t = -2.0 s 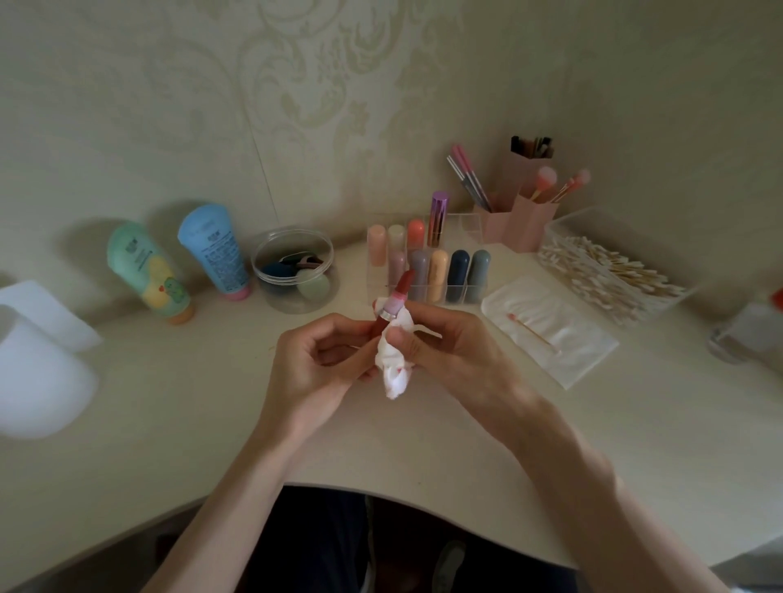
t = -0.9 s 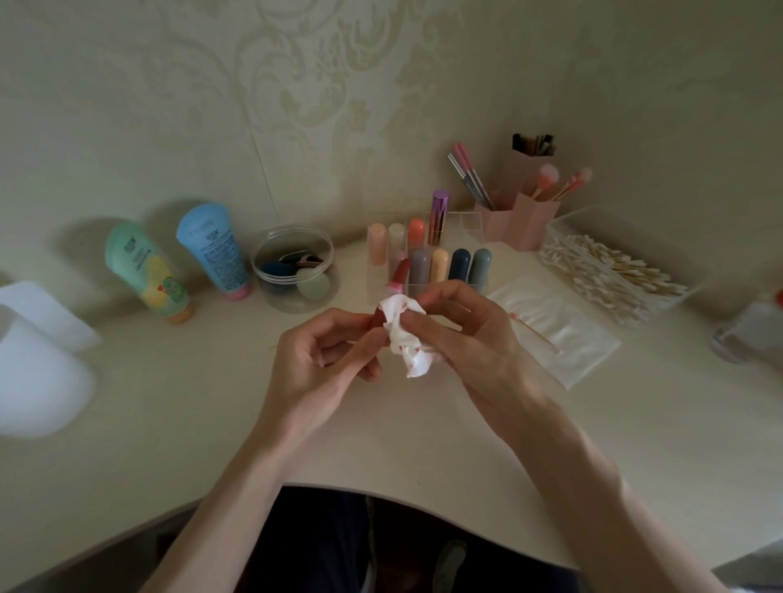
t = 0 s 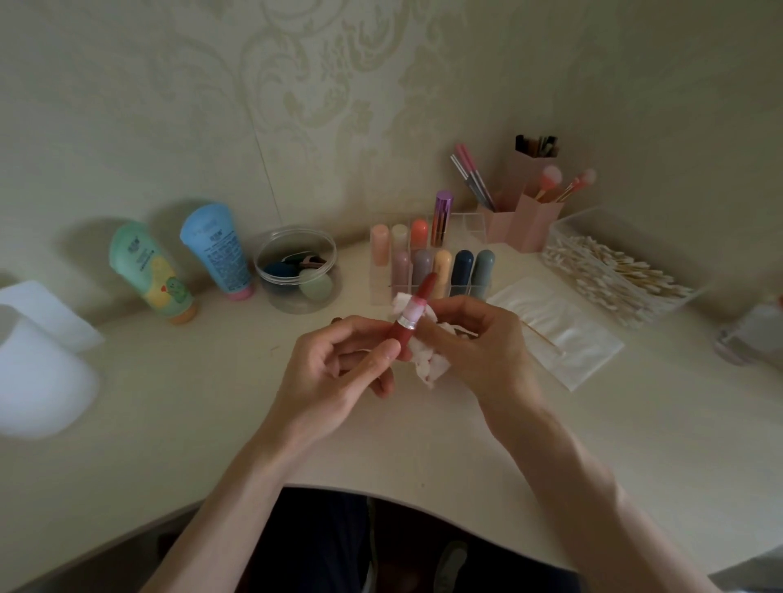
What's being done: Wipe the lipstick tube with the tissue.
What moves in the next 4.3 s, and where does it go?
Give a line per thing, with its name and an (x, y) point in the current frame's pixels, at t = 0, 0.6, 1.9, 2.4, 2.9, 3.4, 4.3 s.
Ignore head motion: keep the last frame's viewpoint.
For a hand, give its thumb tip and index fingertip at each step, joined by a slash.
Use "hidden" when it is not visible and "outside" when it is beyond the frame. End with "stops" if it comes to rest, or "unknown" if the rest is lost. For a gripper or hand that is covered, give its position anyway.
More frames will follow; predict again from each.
red lipstick tube: (411, 314) (392, 298) (405, 297) (393, 301) (405, 293) (395, 304) (402, 301)
crumpled stained white tissue: (426, 350) (430, 294) (393, 319) (395, 319) (394, 321) (401, 321) (406, 322)
left hand: (392, 346)/(399, 336) (377, 333)/(387, 325) (388, 343)/(383, 333) (384, 342)/(384, 335) (391, 347)/(388, 342) (388, 344)/(390, 338) (383, 344)/(385, 343)
right hand: (415, 316)/(421, 314) (421, 314)/(433, 302) (400, 325)/(388, 320) (411, 315)/(392, 327) (401, 317)/(388, 325) stops

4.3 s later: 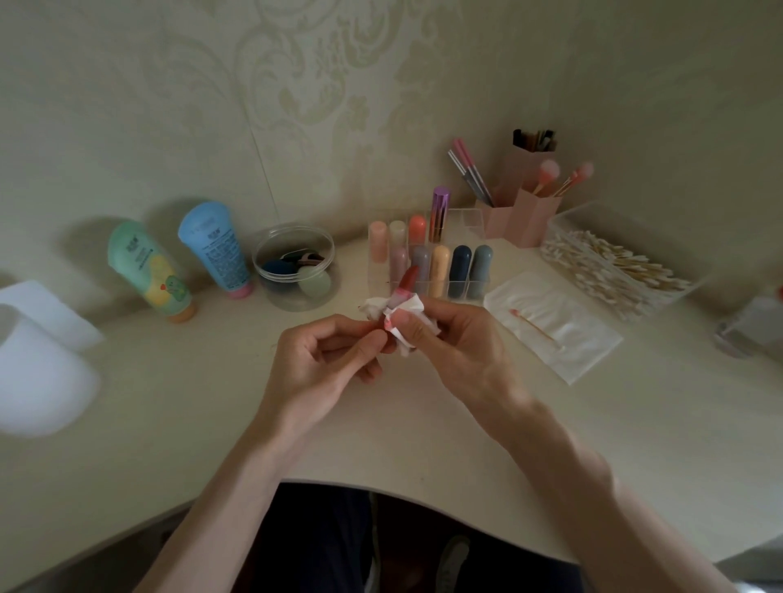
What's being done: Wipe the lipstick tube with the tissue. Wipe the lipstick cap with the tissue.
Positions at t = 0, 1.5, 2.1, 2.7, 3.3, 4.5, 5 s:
red lipstick tube: (400, 297) (412, 292) (408, 291) (384, 308) (406, 311) (421, 295) (415, 289)
crumpled stained white tissue: (404, 318) (399, 313) (394, 315) (412, 325) (469, 311) (467, 308) (415, 380)
left hand: (382, 340)/(383, 339) (384, 337)/(383, 326) (391, 344)/(372, 331) (393, 347)/(391, 329) (412, 339)/(409, 329) (429, 318)/(412, 307) (347, 330)/(338, 308)
right hand: (400, 312)/(388, 319) (403, 312)/(388, 313) (395, 313)/(383, 315) (406, 321)/(401, 321) (458, 298)/(465, 300) (461, 303)/(459, 302) (397, 375)/(404, 368)

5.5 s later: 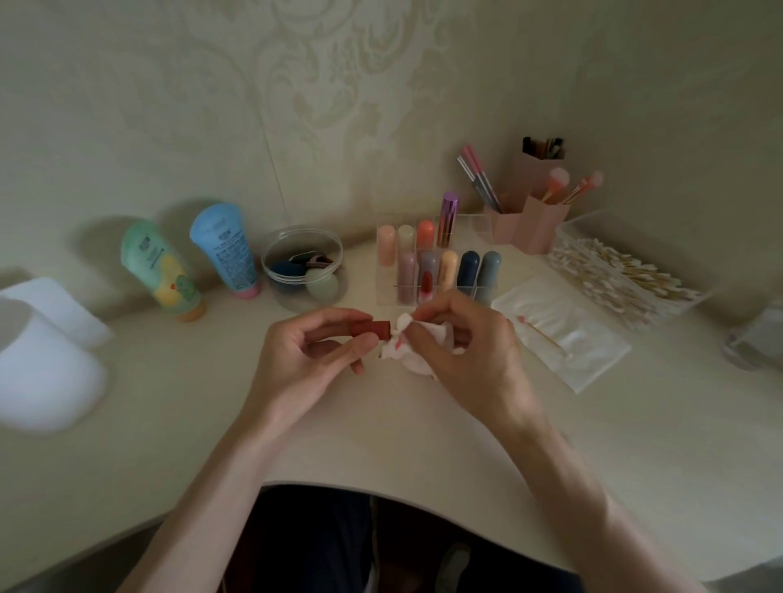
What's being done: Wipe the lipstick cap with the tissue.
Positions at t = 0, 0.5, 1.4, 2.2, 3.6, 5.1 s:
crumpled stained white tissue: (411, 345) (401, 340) (396, 341) (397, 341) (391, 340) (391, 344)
dark red lipstick cap: (372, 329) (359, 321) (357, 322) (363, 327) (368, 326) (369, 329)
left hand: (373, 340)/(367, 322) (365, 332)/(355, 314) (364, 334)/(359, 315) (365, 342)/(365, 327) (364, 334)/(369, 319) (355, 329)/(368, 326)
right hand: (411, 328)/(415, 325) (391, 345)/(385, 321) (384, 342)/(379, 327) (383, 346)/(383, 347) (384, 346)/(385, 341) (386, 345)/(387, 337)

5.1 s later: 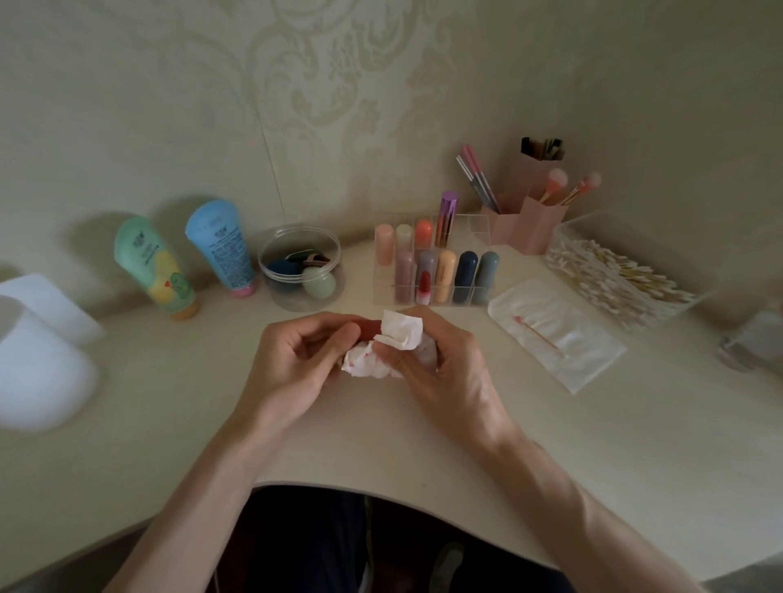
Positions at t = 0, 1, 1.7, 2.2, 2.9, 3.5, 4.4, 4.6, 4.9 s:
crumpled stained white tissue: (389, 344) (391, 344) (396, 341) (392, 340) (392, 344) (420, 347) (429, 380) stops
dark red lipstick cap: (367, 329) (368, 331) (372, 329) (368, 329) (367, 332) (363, 322) (350, 321) (347, 321) (343, 320)
left hand: (352, 328)/(366, 325) (355, 326)/(371, 327) (362, 327)/(369, 320) (353, 321)/(372, 326) (355, 325)/(371, 327) (354, 332)/(353, 313) (342, 326)/(348, 308) (349, 329)/(361, 295) (351, 326)/(347, 288)
right hand: (383, 345)/(385, 337) (380, 345)/(383, 344) (384, 341)/(384, 337) (382, 341)/(382, 334) (383, 348)/(385, 343) (409, 332)/(416, 346) (431, 327)/(429, 330) (435, 320)/(433, 328) (449, 314)/(444, 326)

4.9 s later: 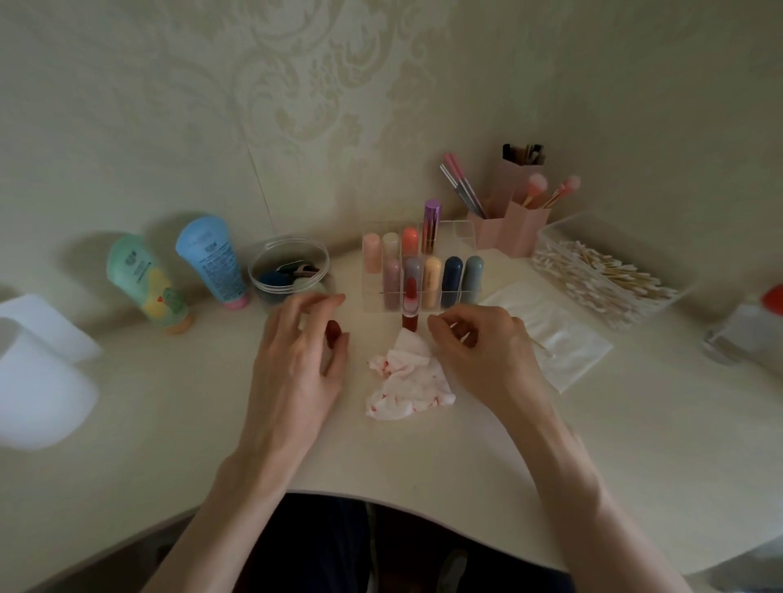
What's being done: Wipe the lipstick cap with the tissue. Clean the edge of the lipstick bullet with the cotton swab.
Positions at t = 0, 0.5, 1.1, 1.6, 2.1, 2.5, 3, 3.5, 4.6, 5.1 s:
red lipstick tube: (410, 306) (410, 306) (405, 298) (383, 307) (379, 311) (382, 314) (379, 316) (383, 317) (380, 321) (375, 324)
stained wooden cotton swab: (536, 342) (523, 333) (509, 322) (444, 304) (404, 327) (403, 327) (406, 328) (400, 330) (397, 334) (394, 334)
left hand: (341, 334)/(335, 297) (424, 318)/(404, 314) (422, 310)/(406, 313) (395, 337)/(403, 335) (387, 343)/(401, 339) (394, 351)/(400, 338) (382, 343)/(399, 334) (386, 346)/(403, 345) (386, 350)/(388, 327) (382, 353)/(389, 322)
right hand: (436, 319)/(432, 330) (502, 325)/(503, 306) (521, 317)/(528, 322) (451, 299)/(449, 299) (414, 334)/(405, 323) (409, 336)/(399, 328) (414, 330)/(403, 335) (409, 332)/(399, 324) (405, 334)/(395, 327) (403, 333)/(393, 325)

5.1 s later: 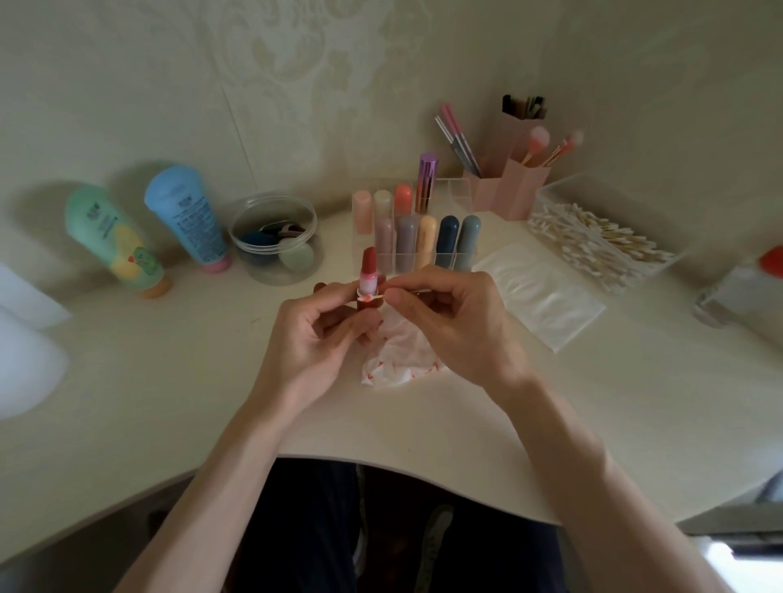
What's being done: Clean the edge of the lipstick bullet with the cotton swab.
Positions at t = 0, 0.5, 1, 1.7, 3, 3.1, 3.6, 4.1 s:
left hand: (374, 316)/(383, 284) (378, 318)/(377, 286) (373, 309)/(372, 285) (369, 306)/(367, 290) (378, 312)/(373, 284) (382, 318)/(373, 285) (362, 307)/(386, 280) (375, 311)/(367, 294)

